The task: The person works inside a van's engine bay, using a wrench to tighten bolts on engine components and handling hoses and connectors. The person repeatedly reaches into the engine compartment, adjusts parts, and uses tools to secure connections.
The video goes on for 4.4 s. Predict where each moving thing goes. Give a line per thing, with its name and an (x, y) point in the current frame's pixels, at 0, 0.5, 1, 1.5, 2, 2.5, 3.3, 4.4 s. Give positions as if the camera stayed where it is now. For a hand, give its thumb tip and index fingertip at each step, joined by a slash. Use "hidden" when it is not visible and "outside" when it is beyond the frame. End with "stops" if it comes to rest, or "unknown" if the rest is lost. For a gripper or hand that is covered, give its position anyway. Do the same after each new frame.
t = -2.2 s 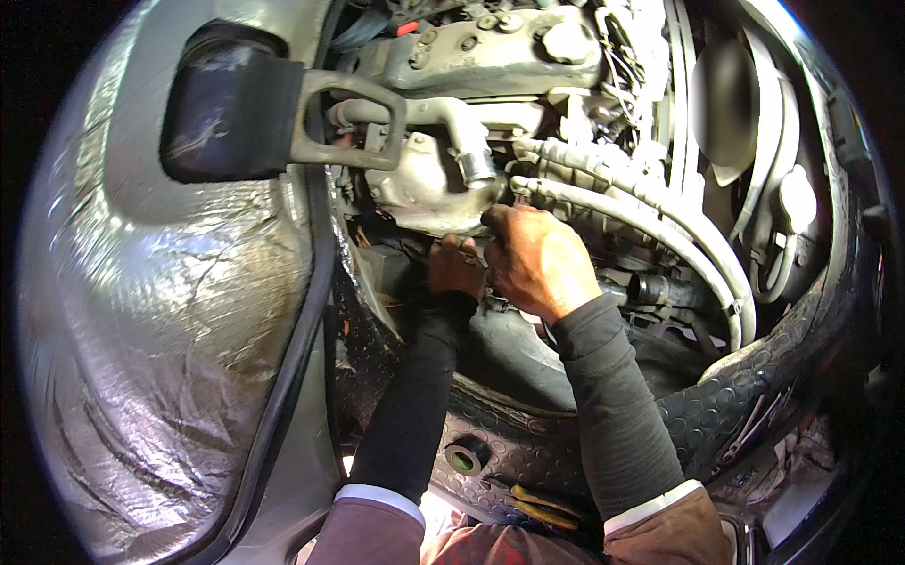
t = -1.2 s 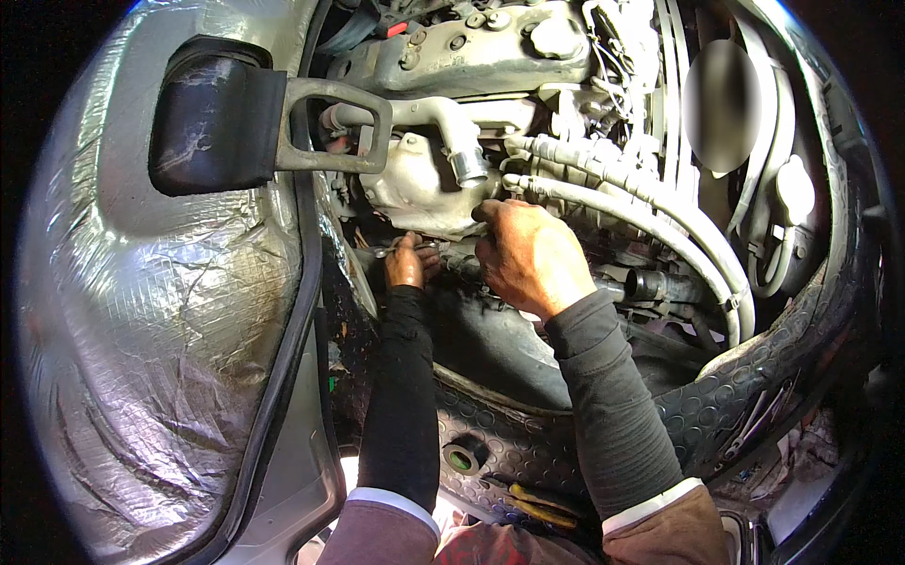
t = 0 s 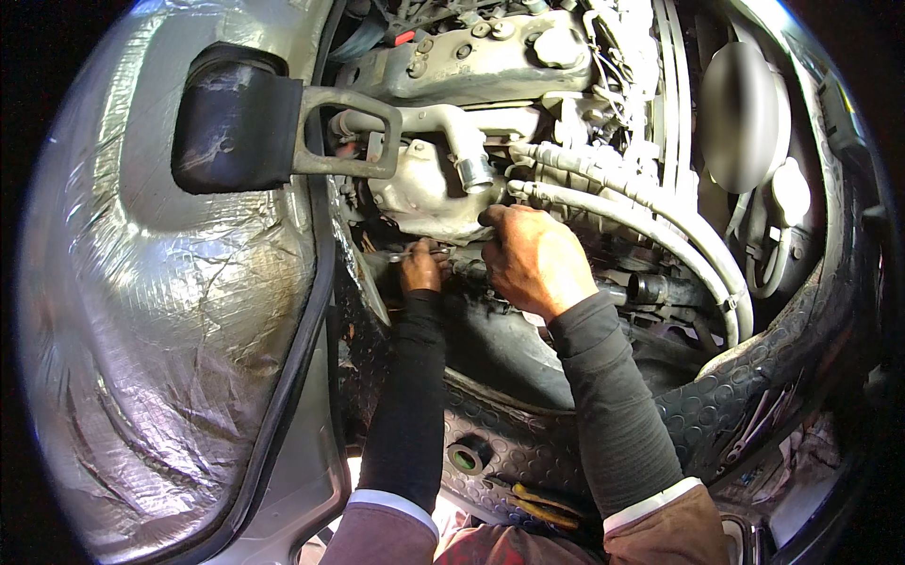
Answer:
silver combination wrench: (423, 256) (405, 248) (463, 252) (465, 257) (412, 260) (406, 248) (415, 252) hidden
left hand: (420, 238)/(431, 243) (404, 232)/(414, 238) (466, 252)/(458, 253) (467, 246)/(460, 252) (414, 242)/(423, 249) (409, 232)/(420, 236) (421, 227)/(431, 241) (444, 245)/(436, 245)
right hand: (497, 246)/(497, 227) (494, 246)/(494, 227) (476, 253)/(481, 236) (498, 245)/(499, 225) (482, 251)/(482, 229) (495, 245)/(497, 229) (477, 252)/(483, 238) (467, 263)/(485, 255)

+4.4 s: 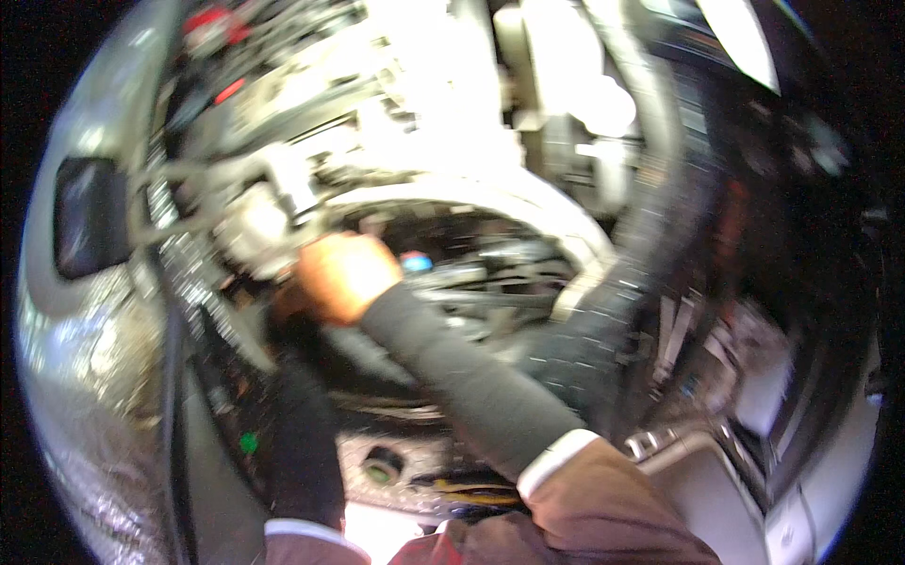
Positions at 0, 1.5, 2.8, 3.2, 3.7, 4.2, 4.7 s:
left hand: (308, 282)/(303, 284) (638, 409)/(647, 379) (310, 295)/(309, 311) (309, 292)/(302, 307) (300, 303)/(294, 301) (303, 308)/(295, 304) (312, 298)/(302, 305)
right hand: (314, 292)/(328, 279) (752, 391)/(760, 387) (348, 208)/(355, 185) (347, 202)/(353, 180) (348, 198)/(354, 177) stops

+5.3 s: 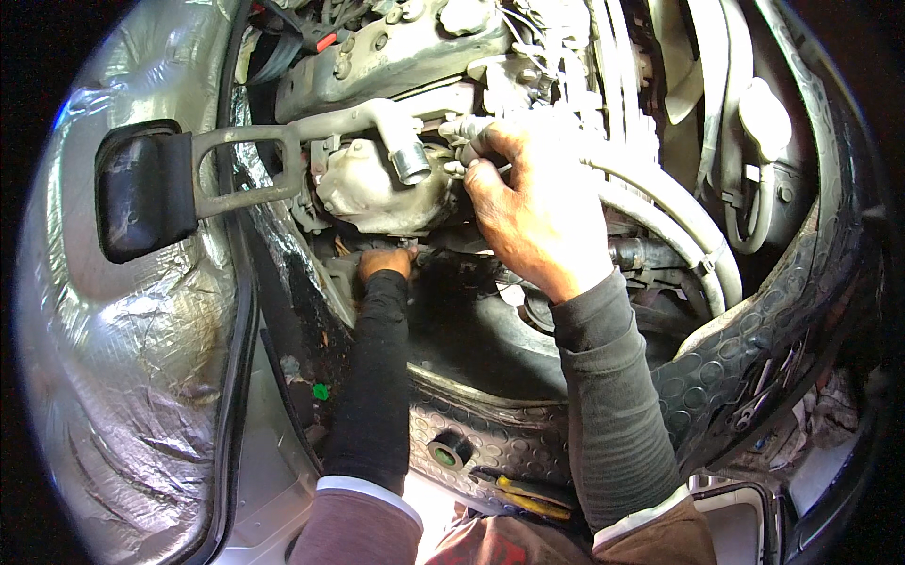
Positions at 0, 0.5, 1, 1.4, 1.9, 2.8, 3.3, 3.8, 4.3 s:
right hand: (483, 163)/(492, 142) (483, 163)/(495, 135) (478, 164)/(490, 139) (433, 255)/(434, 248) (438, 227)/(431, 229) (443, 221)/(436, 225) (441, 223)/(430, 224) stops

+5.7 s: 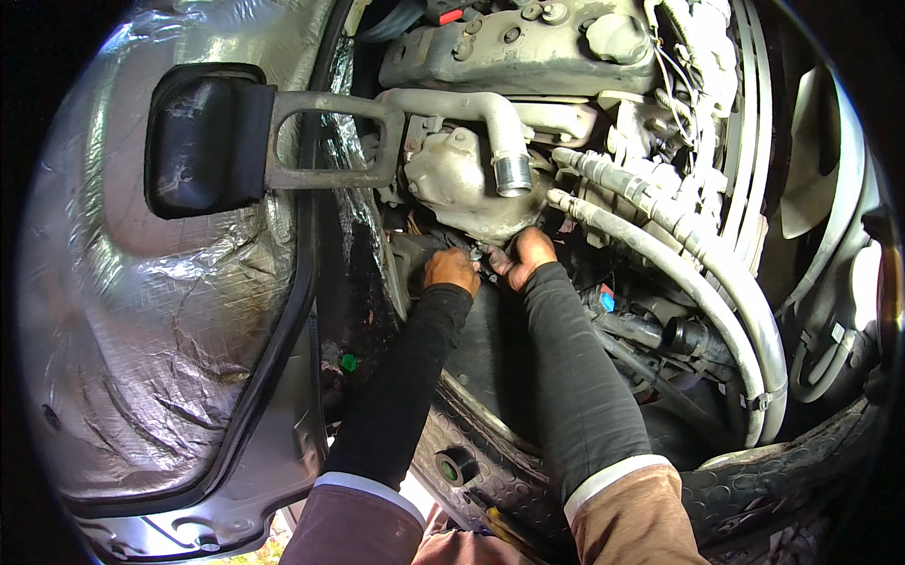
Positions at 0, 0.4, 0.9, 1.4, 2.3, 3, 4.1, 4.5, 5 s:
silver combination wrench: (475, 261) (478, 259) (464, 248) (476, 260) (480, 259) (469, 252) (471, 256) (446, 247) (482, 254)
left hand: (473, 267)/(465, 267) (478, 264)/(467, 266) (457, 252)/(461, 246) (478, 268)/(469, 267) (480, 269)/(471, 265) (463, 255)/(461, 253) (469, 266)/(465, 265) (459, 251)/(463, 246) (477, 271)/(473, 267)

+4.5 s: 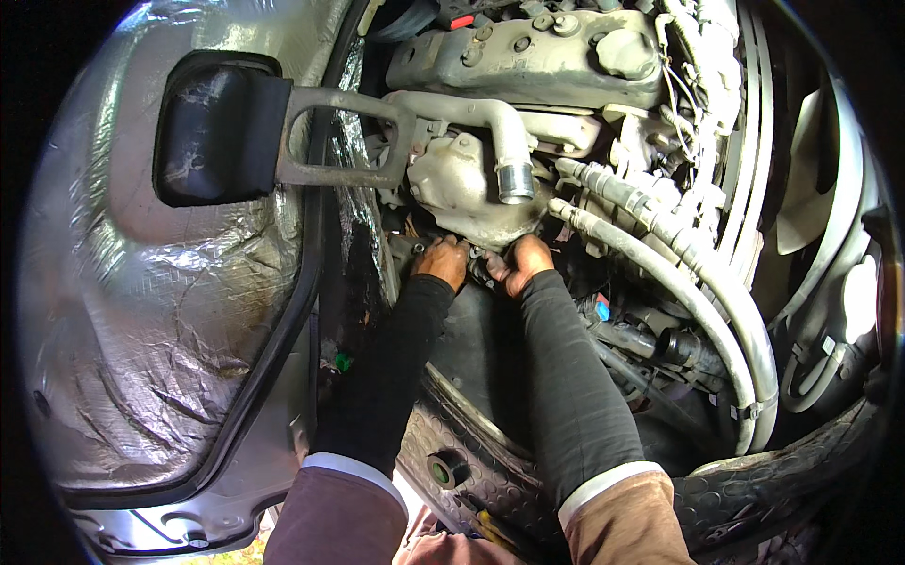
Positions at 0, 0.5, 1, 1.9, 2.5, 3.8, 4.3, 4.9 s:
silver combination wrench: (444, 250) (479, 259) (446, 247) (453, 244) (484, 268) (471, 258) (483, 281) (479, 273)
left hand: (456, 255)/(461, 250) (474, 275)/(470, 271) (458, 257)/(463, 246) (461, 255)/(462, 252) (471, 269)/(471, 268) (472, 261)/(466, 272) (480, 265)/(488, 266) (481, 264)/(483, 272)

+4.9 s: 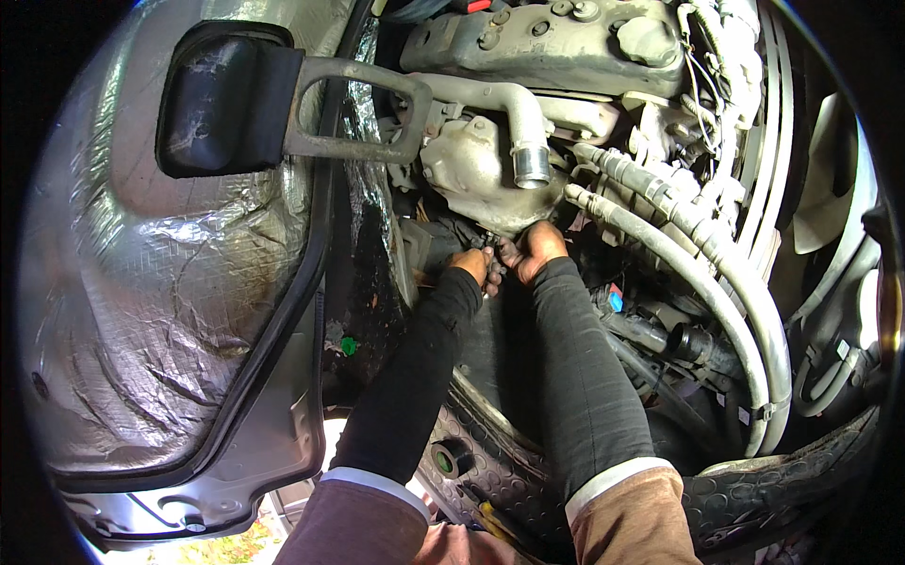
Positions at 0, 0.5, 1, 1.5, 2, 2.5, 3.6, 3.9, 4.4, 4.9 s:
silver combination wrench: (491, 260) (486, 250) (470, 246) (486, 259) (494, 250) (482, 248) (500, 277) (494, 266) (491, 267) (479, 246)
left hand: (493, 251)/(495, 260) (479, 247)/(479, 247) (456, 253)/(457, 248) (484, 265)/(475, 265) (493, 259)/(483, 255) (469, 251)/(468, 251) (501, 255)/(492, 264) (498, 248)/(501, 261) (503, 262)/(494, 267) (466, 243)/(465, 242)

